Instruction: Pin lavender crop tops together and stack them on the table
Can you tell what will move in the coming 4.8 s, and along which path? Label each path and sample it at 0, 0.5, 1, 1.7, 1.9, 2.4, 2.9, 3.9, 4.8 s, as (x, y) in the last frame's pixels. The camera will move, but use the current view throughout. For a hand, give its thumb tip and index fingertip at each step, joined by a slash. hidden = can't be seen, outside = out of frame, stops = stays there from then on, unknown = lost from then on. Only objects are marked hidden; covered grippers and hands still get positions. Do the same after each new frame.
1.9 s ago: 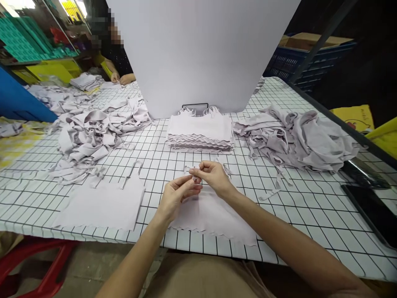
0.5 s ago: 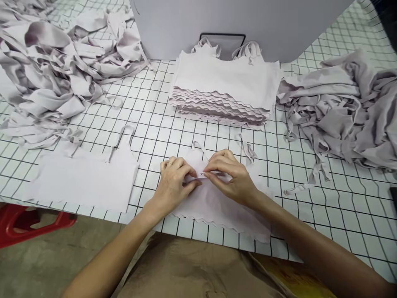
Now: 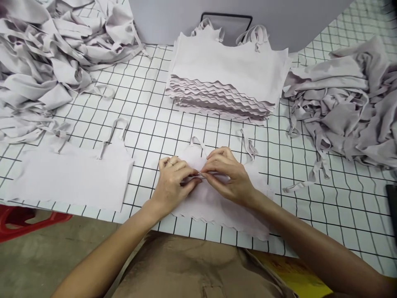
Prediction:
lavender crop top with straps: (218, 203) (218, 204) (219, 204) (225, 199) (224, 197) (223, 200) (225, 201) (235, 200) (256, 227)
left hand: (200, 176)/(198, 177) (198, 175)/(196, 179) (198, 175)/(197, 178) (196, 175)/(193, 175) (196, 174)/(192, 173) (193, 173)/(191, 169) (190, 187)/(191, 162) (276, 159)/(262, 158) (320, 156)/(298, 155)
right hand: (204, 172)/(201, 176) (204, 174)/(201, 179) (204, 174)/(202, 179) (193, 122)/(211, 135) (188, 124)/(206, 132) (197, 125)/(190, 125) (265, 188)/(260, 166) (296, 136)/(291, 139) (310, 139)/(287, 132)

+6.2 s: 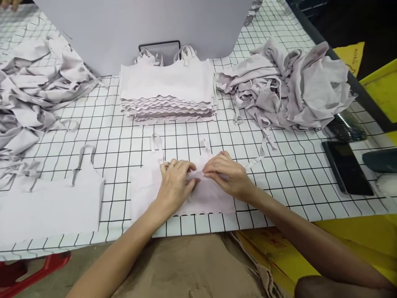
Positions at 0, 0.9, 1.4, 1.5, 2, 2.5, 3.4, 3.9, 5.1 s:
lavender crop top with straps: hidden hidden hidden hidden hidden hidden (307, 83) (383, 39) hidden
left hand: (195, 176)/(194, 172) (199, 175)/(199, 179) (198, 176)/(198, 180) (198, 176)/(197, 179) (198, 176)/(197, 174) (193, 192)/(195, 170) (147, 205)/(141, 192) (138, 202)/(139, 183) unknown
right hand: (207, 171)/(206, 178) (201, 173)/(200, 178) (205, 169)/(208, 182) (200, 167)/(208, 172) (199, 131)/(209, 136) (207, 163)/(196, 149) (269, 93)/(271, 83) outside unknown

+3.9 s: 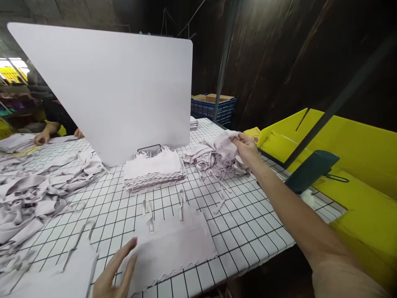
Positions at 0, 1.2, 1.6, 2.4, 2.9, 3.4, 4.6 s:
lavender crop top with straps: (226, 146) (161, 174) (162, 187) (151, 168) (151, 151) (160, 205) (172, 242)
left hand: (133, 255)/(135, 239) (121, 163)/(126, 165) (134, 177)/(134, 180) (93, 164)/(94, 169) (102, 142)/(100, 143) (122, 205)/(122, 207) (156, 250)/(155, 228)
right hand: (229, 134)/(224, 134) (188, 153)/(192, 152) (169, 162)/(171, 161) (191, 149)/(195, 147) (184, 135)/(191, 133) (189, 184)/(193, 184) (190, 232)/(186, 207)

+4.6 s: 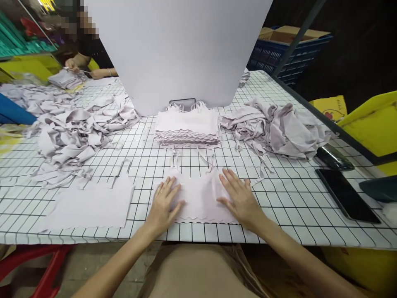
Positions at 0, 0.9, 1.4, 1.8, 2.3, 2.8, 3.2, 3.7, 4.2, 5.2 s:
lavender crop top with straps: (197, 198) (194, 197) (195, 200) (193, 203) (195, 202) (196, 206) (197, 207) (196, 207) (196, 208) (199, 202)
left hand: (181, 198)/(182, 182) (167, 155)/(171, 158) (168, 174)/(170, 178) (170, 178)/(171, 179) (172, 186)/(168, 180) (174, 186)/(172, 187) (173, 187)/(172, 188) (172, 186)/(172, 188) (173, 185)/(172, 188) (175, 188)/(172, 188)
right hand: (218, 196)/(217, 173) (173, 147)/(171, 151) (176, 157)/(176, 163) (167, 178)/(163, 176) (175, 173)/(175, 176) (172, 179)/(172, 183) (173, 181)/(173, 185) (172, 181)/(172, 185) (173, 181)/(174, 185) (167, 158)/(176, 162)

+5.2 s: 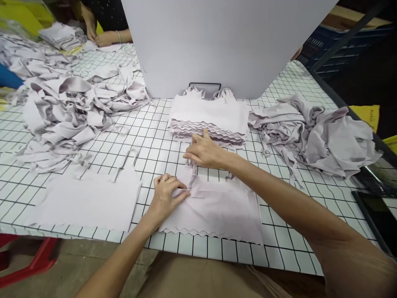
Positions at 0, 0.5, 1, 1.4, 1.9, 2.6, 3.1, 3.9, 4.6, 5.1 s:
lavender crop top with straps: (212, 210) (210, 206) (210, 206) (207, 204) (210, 210) (213, 207) (214, 209) (210, 209) (210, 214) (210, 214)
left hand: (189, 193)/(186, 192) (192, 206)/(195, 182) (187, 214)/(179, 186) (212, 171)/(213, 164) (244, 167)/(240, 164) (235, 167)/(226, 168) (228, 191)/(216, 190) (218, 196)/(216, 189) (222, 197)/(220, 199) (221, 196)/(218, 201)
right hand: (183, 156)/(193, 162) (205, 195)/(198, 174) (239, 232)/(248, 200) (217, 148)/(219, 150) (238, 158)/(234, 159) (246, 161)/(246, 163) (242, 171)/(235, 167) (234, 184)/(233, 188) (230, 193)/(229, 198) (226, 194)/(225, 200)

